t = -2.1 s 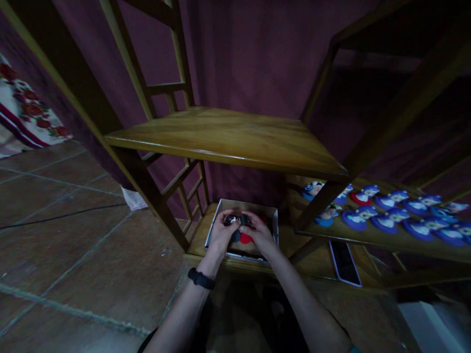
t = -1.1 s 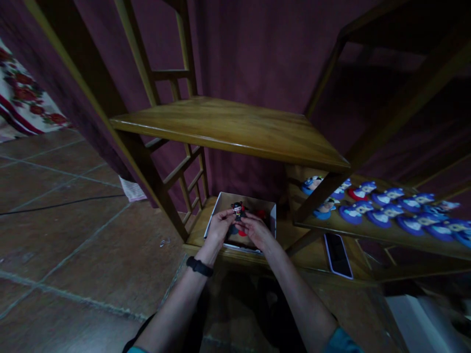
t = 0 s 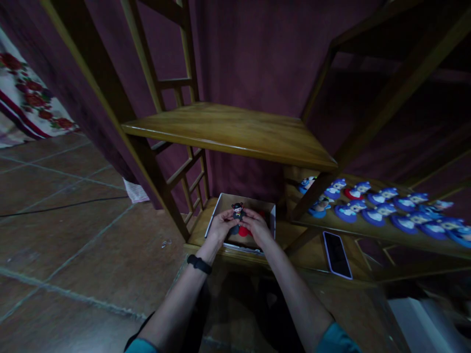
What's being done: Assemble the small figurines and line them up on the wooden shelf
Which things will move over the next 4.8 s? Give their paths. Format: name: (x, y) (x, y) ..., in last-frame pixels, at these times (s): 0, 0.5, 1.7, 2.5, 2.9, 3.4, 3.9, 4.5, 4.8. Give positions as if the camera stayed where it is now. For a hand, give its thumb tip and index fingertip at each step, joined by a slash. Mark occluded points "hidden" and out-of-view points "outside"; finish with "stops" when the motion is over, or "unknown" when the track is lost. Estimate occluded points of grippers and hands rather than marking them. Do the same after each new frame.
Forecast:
small black-haired figurine with gray base: (238, 211) (237, 219) (242, 289) (240, 288) (241, 289) (241, 285) stops
left hand: (241, 221)/(239, 211) (242, 232)/(238, 220) (248, 310)/(243, 287) (246, 309)/(244, 288) (247, 308)/(245, 285) (247, 305)/(239, 282) (248, 304)/(238, 283) (247, 302)/(243, 285) (247, 301)/(243, 282)
right hand: (242, 217)/(242, 210) (243, 228)/(242, 217) (251, 314)/(250, 284) (249, 311)/(248, 284) (248, 307)/(248, 284) (250, 306)/(249, 288) (250, 305)/(248, 280) (249, 303)/(248, 282) (251, 301)/(248, 284)

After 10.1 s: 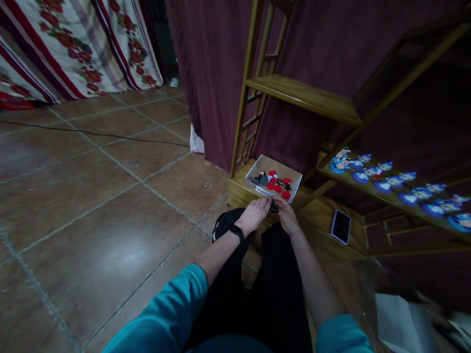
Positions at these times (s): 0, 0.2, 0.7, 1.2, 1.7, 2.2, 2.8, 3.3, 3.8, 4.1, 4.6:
small black-haired figurine with gray base: (273, 207) (274, 205) (272, 195) (273, 195) (274, 194) (273, 194) (273, 196) (272, 197) (271, 201) stops
left hand: (265, 210)/(274, 199) (267, 210)/(274, 200) (275, 204)/(275, 202) (271, 203)/(274, 199) (268, 199)/(272, 198) (269, 195)/(272, 198) (272, 204)/(271, 195) (270, 204)/(271, 195) (269, 205)/(273, 192) (269, 204)/(272, 191) (270, 199)/(271, 191)
right hand: (274, 209)/(275, 199) (274, 208)/(274, 199) (278, 201)/(275, 197) (277, 203)/(278, 198) (278, 202)/(279, 198) (278, 200)/(277, 199) (279, 201)/(277, 196) (277, 203)/(277, 197) stops

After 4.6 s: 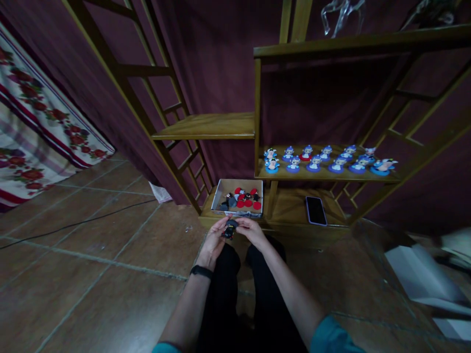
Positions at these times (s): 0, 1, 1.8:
left hand: (228, 227)/(228, 218) (233, 230)/(233, 220) (236, 233)/(231, 223)

